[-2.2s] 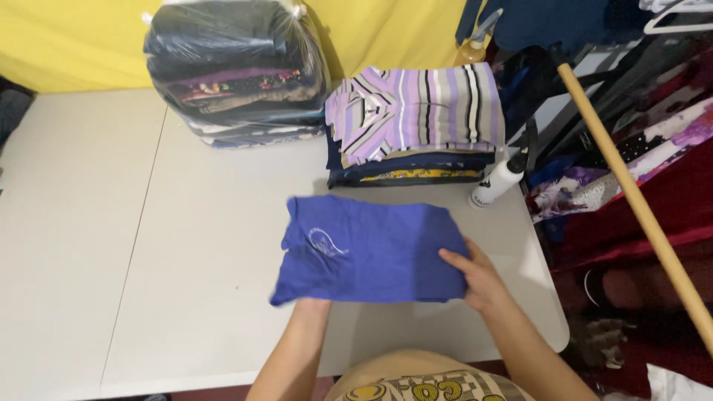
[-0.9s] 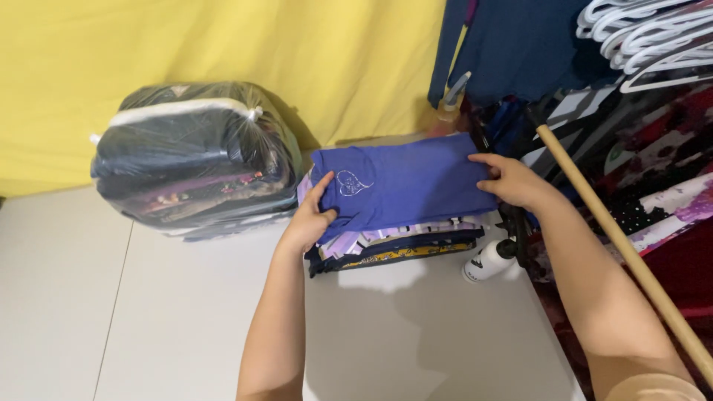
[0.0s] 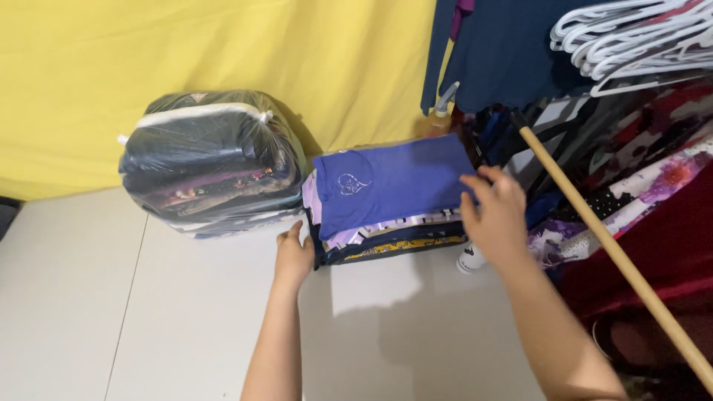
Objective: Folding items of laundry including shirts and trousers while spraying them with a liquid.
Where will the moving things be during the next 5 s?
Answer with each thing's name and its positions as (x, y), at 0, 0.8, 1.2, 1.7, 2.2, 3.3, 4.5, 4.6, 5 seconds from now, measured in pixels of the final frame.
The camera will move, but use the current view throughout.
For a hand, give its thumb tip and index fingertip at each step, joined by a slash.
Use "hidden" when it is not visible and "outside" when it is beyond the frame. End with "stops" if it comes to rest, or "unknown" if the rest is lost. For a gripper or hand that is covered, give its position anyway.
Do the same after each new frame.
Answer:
left hand: (309, 239)/(301, 224) (409, 351)/(399, 323) outside/(478, 383) outside outside outside outside outside outside
right hand: (462, 196)/(460, 179) (503, 378)/(512, 357) outside outside outside unknown

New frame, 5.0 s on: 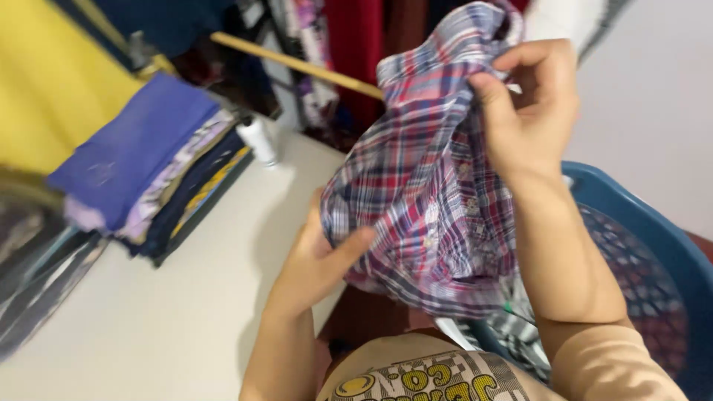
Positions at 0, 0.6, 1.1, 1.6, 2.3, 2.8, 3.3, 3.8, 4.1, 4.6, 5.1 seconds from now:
purple plaid shirt: (429, 184) (288, 270) (242, 268) (180, 247) (243, 285) (254, 275) (285, 288) (284, 261) (204, 209) (42, 173) (248, 266)
white spray bottle with black trigger: (256, 138) (256, 138) (256, 138) (256, 138) (256, 138) (256, 138) (256, 138) (266, 168) (295, 144) (294, 141) (309, 155)
left hand: (373, 235)/(366, 188) (235, 278)/(266, 277) (84, 333)/(131, 296) (32, 331)/(56, 300) (208, 359)/(221, 361) (175, 377)/(192, 373) (226, 364)/(243, 370) (238, 262)/(260, 274) (162, 192)/(169, 192) (61, 152)/(70, 136) (200, 311)/(212, 321)
right hand: (476, 79)/(507, 62) (188, 227)/(166, 165) (289, 274)/(280, 249) (268, 135)/(266, 134) (316, 206)/(295, 207) (307, 172)/(292, 176) (272, 161)/(270, 118) (250, 156)/(254, 142) (280, 136)/(285, 128) (289, 118)/(282, 91) (293, 134)/(293, 102)

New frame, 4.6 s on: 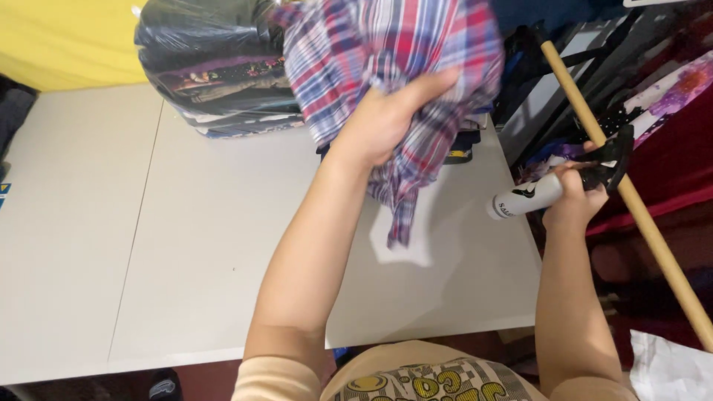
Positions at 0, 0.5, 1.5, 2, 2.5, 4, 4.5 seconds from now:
purple plaid shirt: (401, 72) (385, 230) (378, 235) (376, 228) (350, 198) (355, 228) (361, 224)
white spray bottle with black trigger: (543, 193) (537, 214) (436, 265) (494, 272) (477, 253) (423, 261) (487, 250)
left hand: (448, 80)/(462, 70) (333, 226)/(327, 236) (333, 231)/(346, 233) (305, 208)/(324, 207) (267, 158)/(288, 157) (315, 265)/(330, 270) (342, 310)/(330, 310)
right hand: (565, 174)/(590, 148) (549, 186)/(582, 161) (410, 254)/(418, 230) (469, 244)/(476, 229) (470, 210)/(468, 213) (383, 247)/(388, 230) (462, 225)/(475, 220)

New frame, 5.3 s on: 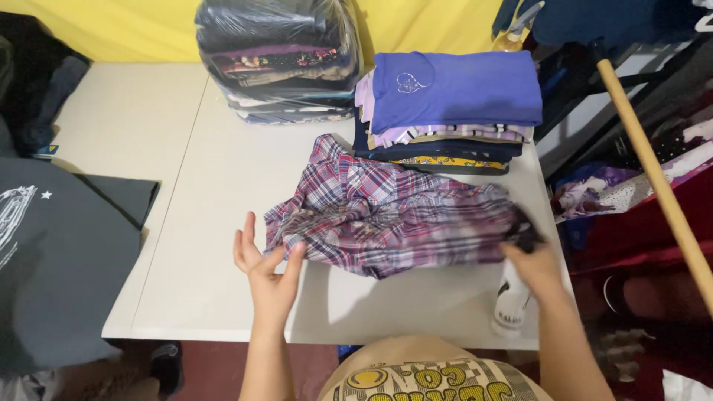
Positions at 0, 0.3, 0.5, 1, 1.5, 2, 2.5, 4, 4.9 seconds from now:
purple plaid shirt: (390, 219) (411, 235) (436, 266) (424, 254) (414, 258) (413, 258) (416, 244) (404, 236) (403, 254)
white spray bottle with black trigger: (515, 286) (597, 273) (639, 296) (529, 230) (485, 272) (476, 284) (453, 289) (501, 269) (525, 284)
left hand: (303, 245)/(300, 248) (232, 285)/(254, 288) (196, 328)/(192, 313) (324, 210)/(305, 172) (381, 290)/(369, 292) (335, 176)/(328, 171) (368, 257)/(357, 231) (329, 251)/(294, 247) (316, 251)/(309, 262)
right hand: (503, 248)/(521, 244) (623, 235)/(655, 227) (695, 251)/(690, 235) (519, 194)/(566, 153) (439, 250)/(456, 238) (435, 262)/(447, 233) (422, 288)/(426, 268) (475, 240)/(490, 219) (511, 280)/(519, 267)

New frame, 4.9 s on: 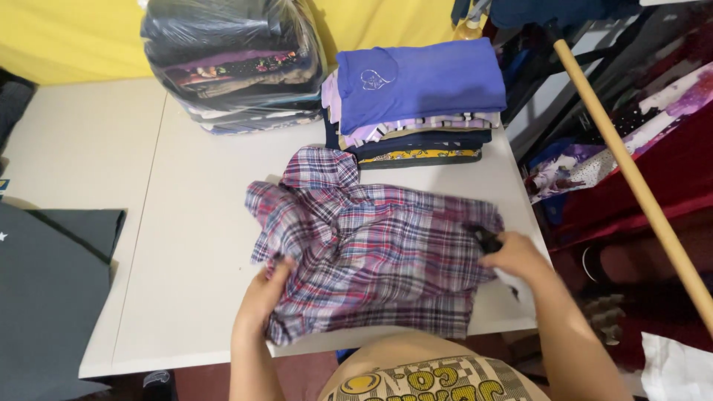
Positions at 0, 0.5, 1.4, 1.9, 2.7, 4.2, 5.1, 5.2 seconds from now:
purple plaid shirt: (379, 254) (381, 255) (380, 250) (376, 261) (403, 274) (376, 252) stops
white spray bottle with black trigger: (504, 267) (504, 171) (508, 149) stops
left hand: (291, 260)/(286, 272) (322, 284)/(300, 284) (306, 271)/(307, 275) (294, 277)/(294, 281) (338, 231)/(306, 205) (264, 267)/(265, 234) (280, 225)/(266, 219) (287, 218)/(268, 215)
right hand: (488, 266)/(496, 252) (498, 149)/(530, 137) (502, 136)/(551, 111) (462, 260)/(476, 260) (489, 235)/(488, 213) (488, 223)/(494, 215) (477, 230)/(499, 234) (481, 235)/(503, 241)

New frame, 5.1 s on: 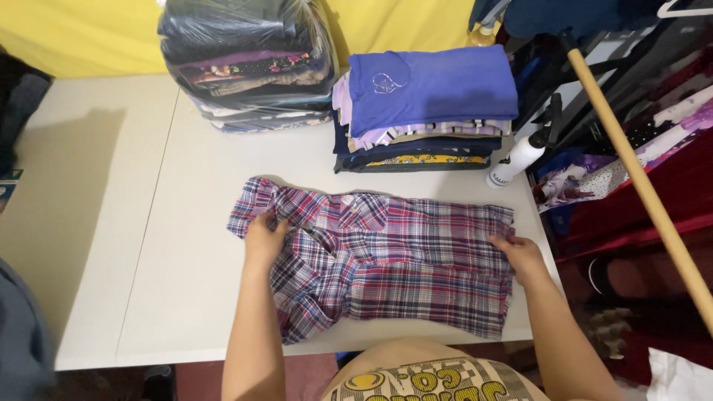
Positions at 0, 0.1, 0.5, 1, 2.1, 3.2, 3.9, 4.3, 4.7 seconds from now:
left hand: (288, 225)/(273, 219) (295, 218)/(276, 215) (293, 219)/(279, 222) (286, 207)/(281, 214) (269, 175)/(268, 181) (311, 247)/(295, 229) (336, 288)/(304, 265) (313, 304)/(301, 290) (347, 336)/(368, 313)
right hand: (485, 236)/(507, 241) (489, 241)/(510, 248) (479, 260)/(503, 275) (505, 245)/(503, 243) (508, 201)/(507, 209) (448, 251)/(455, 229) (401, 268)/(406, 236) (364, 313)/(353, 281) (373, 335)/(354, 270)

